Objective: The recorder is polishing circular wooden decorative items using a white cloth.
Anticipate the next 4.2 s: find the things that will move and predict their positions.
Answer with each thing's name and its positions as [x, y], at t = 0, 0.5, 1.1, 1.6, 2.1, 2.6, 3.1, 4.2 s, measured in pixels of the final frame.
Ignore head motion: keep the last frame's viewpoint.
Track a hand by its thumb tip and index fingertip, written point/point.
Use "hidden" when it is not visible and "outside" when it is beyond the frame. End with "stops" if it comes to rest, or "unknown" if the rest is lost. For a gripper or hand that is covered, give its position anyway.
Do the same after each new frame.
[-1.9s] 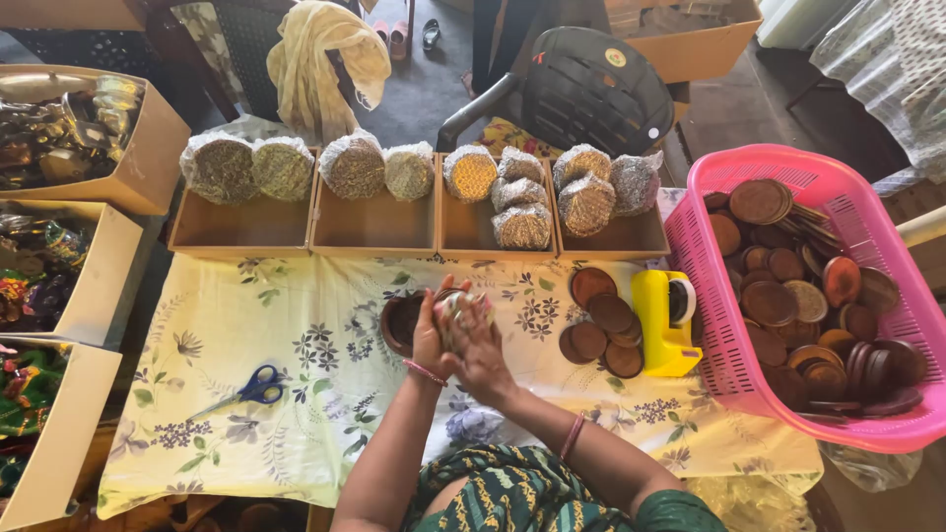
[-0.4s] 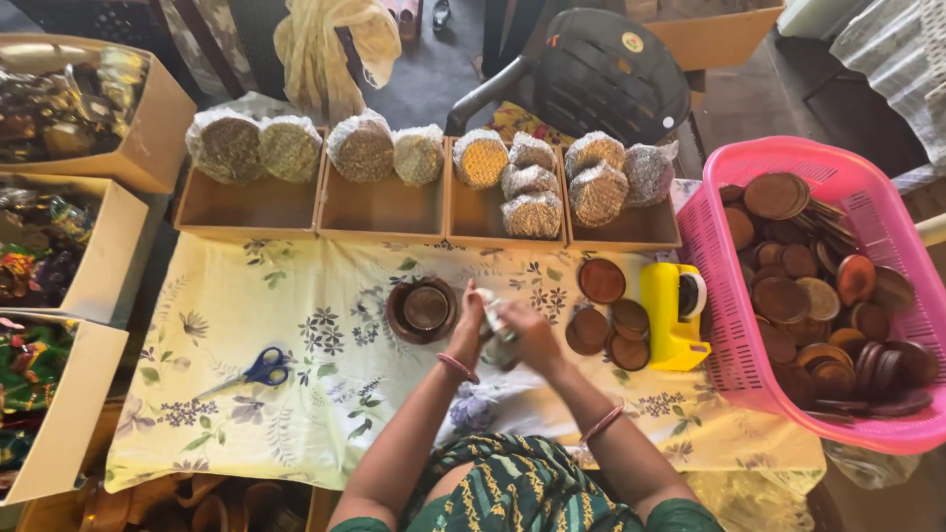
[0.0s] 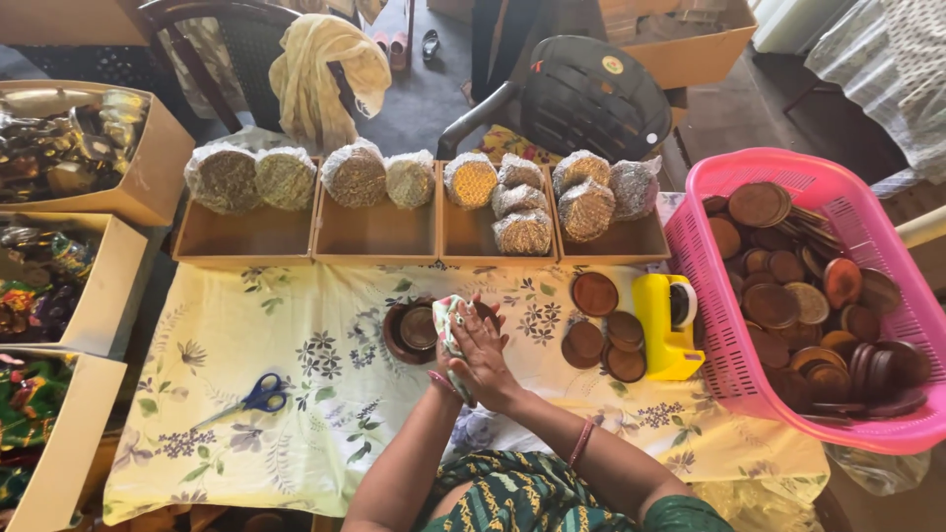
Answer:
white patterned cloth: [449, 328] [468, 307] [454, 325] [468, 332] [470, 344] [475, 318] [473, 307] [461, 327]
dark brown wooden disc: [482, 316] hidden hidden [469, 338] [479, 316] [475, 327] [471, 338] hidden
right hand: [456, 343]/[461, 304] [479, 330]/[484, 302] [461, 339]/[466, 313] [475, 336]/[475, 322] [470, 350]/[467, 345] [463, 351]/[466, 317] [472, 326]/[479, 289] [464, 338]/[469, 302]

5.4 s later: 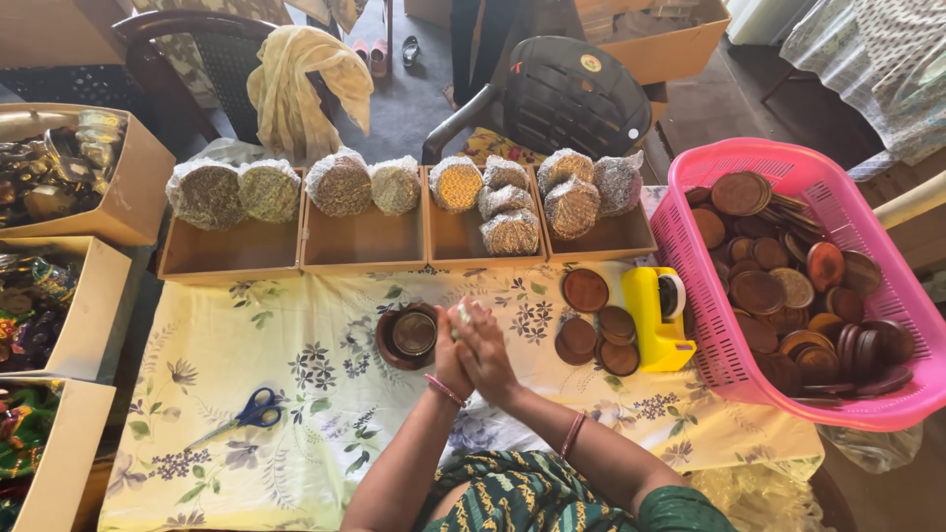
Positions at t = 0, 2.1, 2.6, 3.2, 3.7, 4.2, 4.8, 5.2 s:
white patterned cloth: [464, 315] [824, 335] [862, 344] [854, 315] [570, 305] [480, 305] [500, 287] [493, 295]
reddish-brown wooden disc: hidden [866, 335] [875, 333] [853, 291] [532, 317] [475, 328] [487, 322] [486, 329]
right hand: [460, 338]/[453, 313] [817, 336]/[828, 329] [863, 349]/[886, 350] [856, 309]/[875, 314] [561, 304]/[561, 281] [486, 347]/[479, 321] [478, 354]/[487, 307] [479, 340]/[485, 301]

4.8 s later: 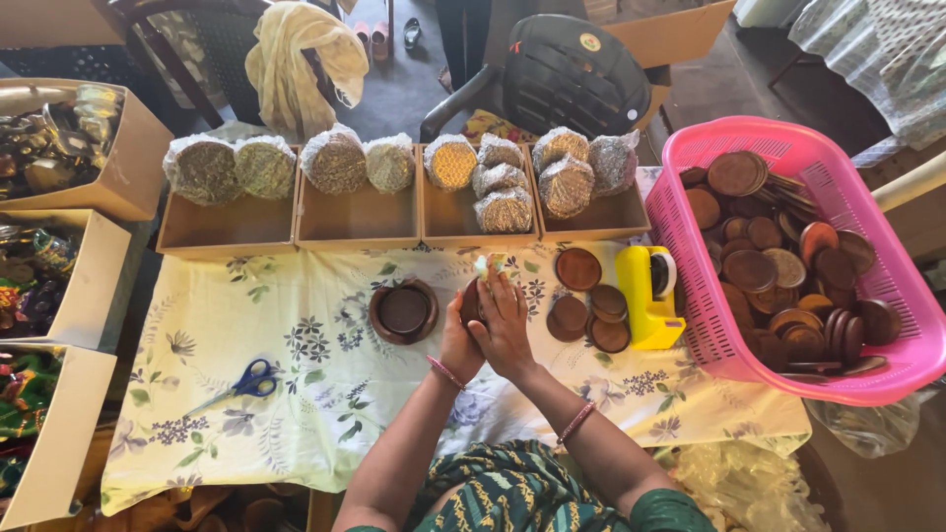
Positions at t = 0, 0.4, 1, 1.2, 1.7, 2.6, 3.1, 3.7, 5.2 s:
white patterned cloth: [485, 267] [478, 275] [469, 289] [459, 306] [480, 312] [500, 275] [491, 305] [499, 315] [501, 349]
reddish-brown wooden disc: [475, 303] [474, 310] [465, 308] [481, 303] [460, 305] [487, 321] [474, 353] [410, 311] [495, 309]
left hand: [455, 295]/[485, 279] [456, 300]/[487, 288] [440, 300]/[469, 288] [443, 305]/[471, 297] [433, 295]/[473, 286] [468, 303]/[496, 297] [473, 328]/[495, 319] [440, 328]/[419, 288] [489, 297]/[482, 280]
right hand: [463, 331]/[473, 287] [464, 318]/[470, 281] [460, 339]/[456, 304] [464, 339]/[456, 312] [487, 331]/[485, 312] [493, 291]/[492, 279] [494, 318]/[492, 304] [495, 326]/[494, 321] [503, 319]/[501, 310]

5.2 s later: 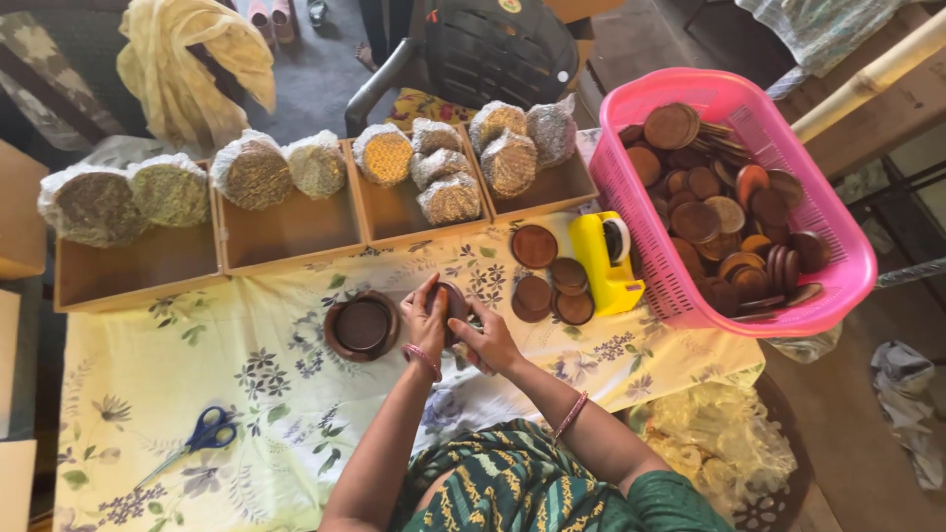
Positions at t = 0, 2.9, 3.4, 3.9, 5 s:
white patterned cloth: [463, 349] [726, 225] [580, 304] [393, 348] [480, 274]
reddish-brown wooden disc: [449, 307] [525, 280] stops
light brown wooden disc: hidden [685, 201] [524, 289] [424, 313] [472, 303]
left hand: [442, 292]/[431, 276] [478, 373]/[470, 343] [486, 307]/[499, 303] [389, 322]/[412, 301] [442, 283]/[481, 264]
right hand: [459, 318]/[455, 308] [689, 209]/[695, 216] [549, 284]/[538, 277] [393, 352]/[395, 325] [473, 310]/[466, 292]

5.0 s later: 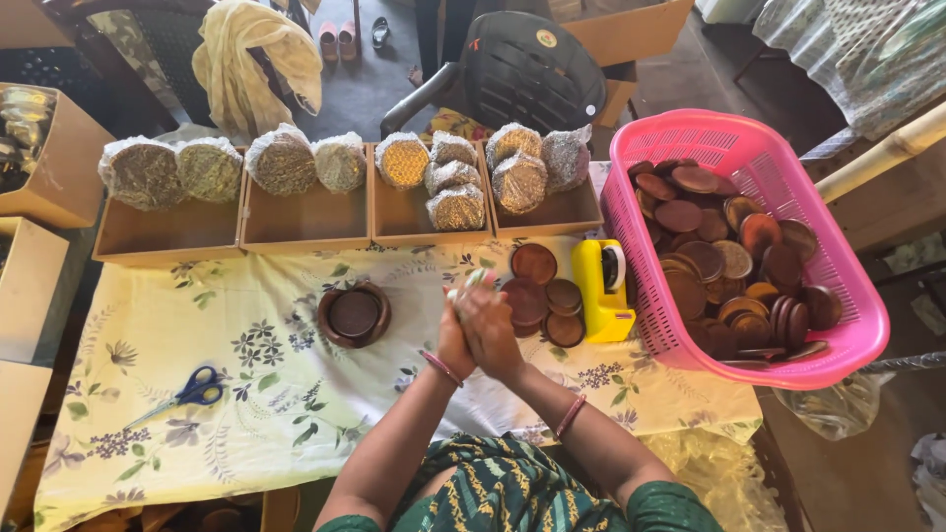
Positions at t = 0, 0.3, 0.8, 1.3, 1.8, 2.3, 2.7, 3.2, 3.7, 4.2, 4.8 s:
white patterned cloth: [476, 284] [465, 286] [457, 289] [449, 276] [449, 264] [434, 267] [464, 276] [478, 269] [423, 277] [470, 309] [558, 275]
light brown wooden disc: [466, 313] [456, 310] [448, 306] [424, 295] [437, 306] [448, 305] [456, 305] [452, 307] [424, 314] [365, 309] [366, 306]
left hand: [440, 288]/[481, 276] [433, 283]/[467, 271] [431, 279]/[455, 282] [406, 278]/[440, 264] [428, 286]/[463, 282] [431, 301]/[450, 293] [462, 315]/[463, 300] [453, 314]/[454, 295] [411, 293]/[438, 278] [383, 311]/[378, 300] [398, 340]/[386, 306]
right hand: [464, 318]/[459, 298] [459, 320]/[453, 296] [455, 303]/[462, 291] [429, 324]/[438, 283] [434, 298]/[435, 284] [424, 298]/[427, 291] [459, 263]/[473, 264] [468, 273]/[473, 265] [421, 306]/[422, 273] [462, 309]/[472, 307] [534, 291]/[556, 270]

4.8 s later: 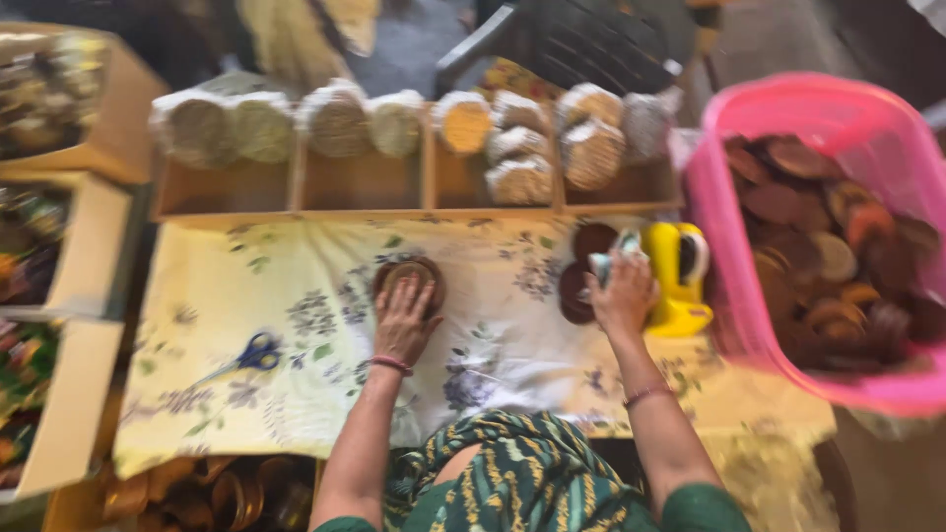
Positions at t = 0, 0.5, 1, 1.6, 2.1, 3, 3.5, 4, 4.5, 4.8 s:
white patterned cloth: [615, 257] [588, 266] [579, 268] [638, 306] [667, 312] stops
light brown wooden disc: [409, 284] [388, 279] stops
clear plastic wrap: hidden hidden hidden hidden hidden [679, 466] [710, 492] [630, 431] [605, 410] [585, 364]
left hand: [440, 318]/[429, 282] [453, 324]/[444, 291] [503, 358]/[508, 303] [497, 356]/[503, 302] [493, 351]/[500, 298] [487, 363]/[506, 307] [495, 366]/[512, 309] [621, 424]/[622, 404] [618, 376]/[632, 374] [556, 355]/[556, 327]
right hand: [586, 273]/[612, 251] [579, 373]/[596, 347] [572, 286]/[572, 274] [622, 312]/[629, 303] [653, 369]/[657, 368] [663, 437]/[673, 437] [690, 477]/[690, 472] [623, 449]/[633, 449] [632, 414]/[622, 391] [625, 366]/[622, 354]

